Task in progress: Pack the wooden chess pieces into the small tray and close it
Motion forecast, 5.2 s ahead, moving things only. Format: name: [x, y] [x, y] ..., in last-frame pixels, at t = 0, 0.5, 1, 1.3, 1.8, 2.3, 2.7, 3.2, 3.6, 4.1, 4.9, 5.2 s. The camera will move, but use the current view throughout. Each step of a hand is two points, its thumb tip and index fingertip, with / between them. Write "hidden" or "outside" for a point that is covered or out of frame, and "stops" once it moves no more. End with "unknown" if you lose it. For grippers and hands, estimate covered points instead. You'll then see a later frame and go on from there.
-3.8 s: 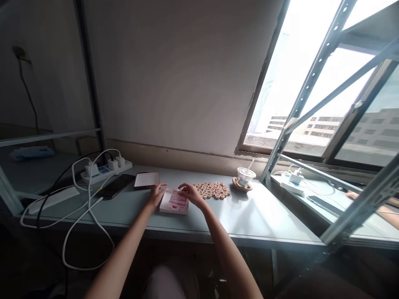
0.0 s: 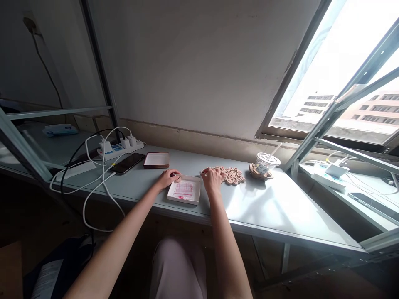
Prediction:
round wooden chess piece: [203, 174] [183, 178] [183, 180] [184, 181] [184, 181] [183, 178] stops
round wooden chess piece: hidden hidden hidden hidden hidden hidden [208, 169] [188, 177] stops
round wooden chess piece: hidden hidden hidden hidden hidden hidden hidden hidden hidden [212, 173] [196, 180] [196, 178]
left hand: [179, 176]/[182, 176] [181, 176]/[182, 176] [182, 177]/[181, 176] [181, 176]/[180, 176] [182, 177]/[179, 176] [184, 180]/[182, 177] [181, 177]/[179, 174] [182, 177]/[180, 175] [181, 174]/[180, 175] [175, 170]/[172, 169] [178, 173]/[177, 175] [178, 173]/[177, 175]
right hand: [203, 172]/[204, 172] [187, 179]/[186, 176] [186, 181]/[185, 179] [185, 182]/[184, 178] [186, 183]/[185, 179] [187, 176]/[184, 177] [206, 172]/[206, 170] [189, 181]/[188, 177] [198, 169]/[197, 170] [210, 172]/[212, 173] [194, 182]/[194, 178] [194, 179]/[194, 180]

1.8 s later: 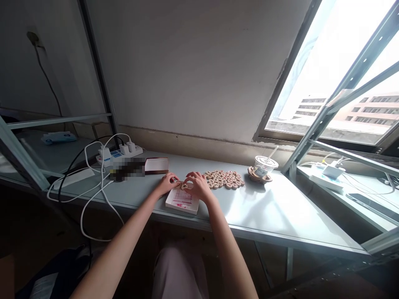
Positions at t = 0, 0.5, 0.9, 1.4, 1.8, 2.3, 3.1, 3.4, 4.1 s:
round wooden chess piece: hidden hidden [207, 174] [187, 181] stops
round wooden chess piece: hidden hidden hidden hidden hidden [212, 177] [195, 184] [195, 182] [194, 181]
left hand: [181, 182]/[179, 182] [183, 186]/[182, 182] [180, 183]/[179, 179] [182, 182]/[180, 180] [181, 179]/[179, 180] [174, 176]/[171, 175] [177, 179]/[177, 180] stops
right hand: [185, 188]/[184, 184] [186, 181]/[184, 182] [205, 176]/[205, 174] [188, 186]/[188, 182] [197, 174]/[196, 175] [209, 177]/[211, 177] [193, 187]/[193, 183] [194, 184]/[193, 185] [208, 188]/[207, 185]

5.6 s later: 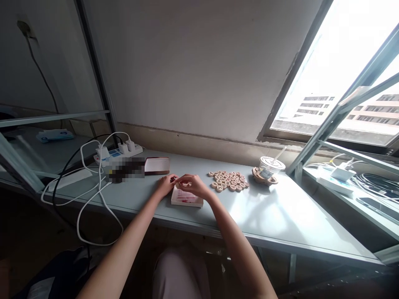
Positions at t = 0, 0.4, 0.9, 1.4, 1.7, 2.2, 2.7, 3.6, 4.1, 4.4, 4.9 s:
round wooden chess piece: hidden hidden hidden hidden hidden [205, 172] [181, 183] [182, 187] stops
round wooden chess piece: hidden hidden hidden hidden hidden hidden hidden [214, 190] [201, 184] [188, 187] [187, 189]
left hand: [178, 179]/[179, 179] [179, 178]/[179, 179] [177, 179]/[178, 179] [178, 179]/[178, 179] [181, 182]/[180, 174] [180, 183]/[181, 178] [181, 182]/[181, 178] [181, 185]/[181, 178] [180, 185]/[180, 176] [180, 184]/[178, 173] [174, 177]/[172, 170]
right hand: [179, 185]/[174, 183] [181, 187]/[177, 181] [183, 189]/[182, 183] [182, 188]/[181, 186] [187, 180]/[184, 179] [208, 176]/[202, 173] [186, 188]/[182, 183] [216, 194]/[212, 187] [201, 187]/[202, 182] [187, 188]/[189, 188] [221, 194]/[220, 187]

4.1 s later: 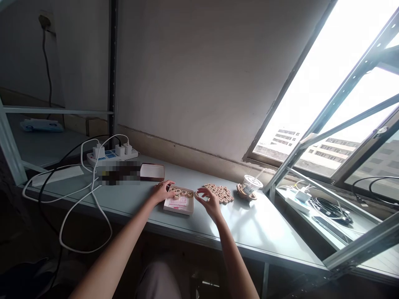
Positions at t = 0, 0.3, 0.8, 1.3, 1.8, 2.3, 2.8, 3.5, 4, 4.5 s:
round wooden chess piece: [196, 194] [183, 196] stops
round wooden chess piece: hidden hidden [210, 204] [194, 196] [189, 198] stops
round wooden chess piece: hidden hidden hidden hidden hidden [211, 200] [176, 195] [169, 199] stops
round wooden chess piece: hidden hidden hidden hidden hidden hidden hidden hidden [203, 205] [184, 203]
left hand: [175, 194]/[175, 185] [174, 193]/[173, 182] [170, 186]/[168, 179] [175, 194]/[173, 182] [174, 193]/[174, 187] [170, 187]/[171, 187] stops
right hand: [196, 196]/[197, 192] [182, 197]/[184, 198] [211, 205]/[211, 198] [193, 198]/[196, 196] [189, 198]/[190, 198] [212, 205]/[210, 199] [176, 197]/[177, 193] [190, 197]/[188, 195] [204, 203]/[204, 204] [183, 201]/[183, 203]

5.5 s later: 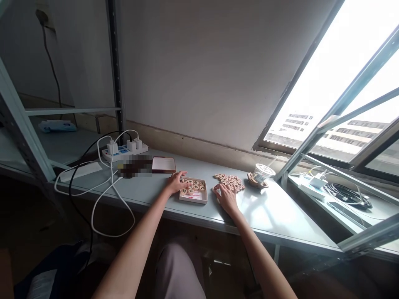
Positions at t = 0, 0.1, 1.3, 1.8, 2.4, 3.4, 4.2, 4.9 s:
round wooden chess piece: [215, 190] [213, 192] [195, 192] stops
round wooden chess piece: hidden hidden [223, 187] [215, 190] [203, 191] stops
round wooden chess piece: hidden hidden hidden hidden hidden hidden [216, 181] [188, 191]
right hand: [216, 190]/[215, 190] [214, 190]/[214, 191] [223, 187]/[226, 179] [216, 191]/[218, 190] [204, 191]/[204, 187] [205, 191]/[202, 190] [214, 181]/[215, 177] [187, 194]/[187, 190]

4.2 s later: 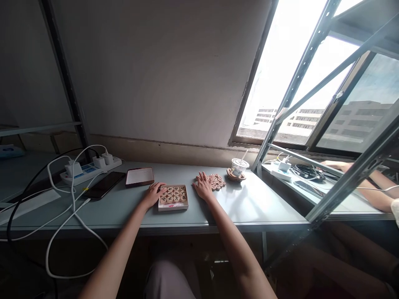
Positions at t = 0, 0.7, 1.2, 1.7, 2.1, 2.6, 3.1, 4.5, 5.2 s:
round wooden chess piece: [196, 183] [165, 199] [163, 204] [160, 205] stops
round wooden chess piece: hidden hidden hidden hidden [204, 188] [193, 193] [170, 199] [167, 205] [167, 205]
right hand: [194, 183]/[195, 178] [165, 203]/[164, 199] [166, 203]/[164, 202] [171, 201]/[170, 202] [204, 190]/[202, 185] [192, 193]/[194, 193] [172, 197]/[173, 198] [175, 206]/[172, 201] [199, 187]/[198, 185]

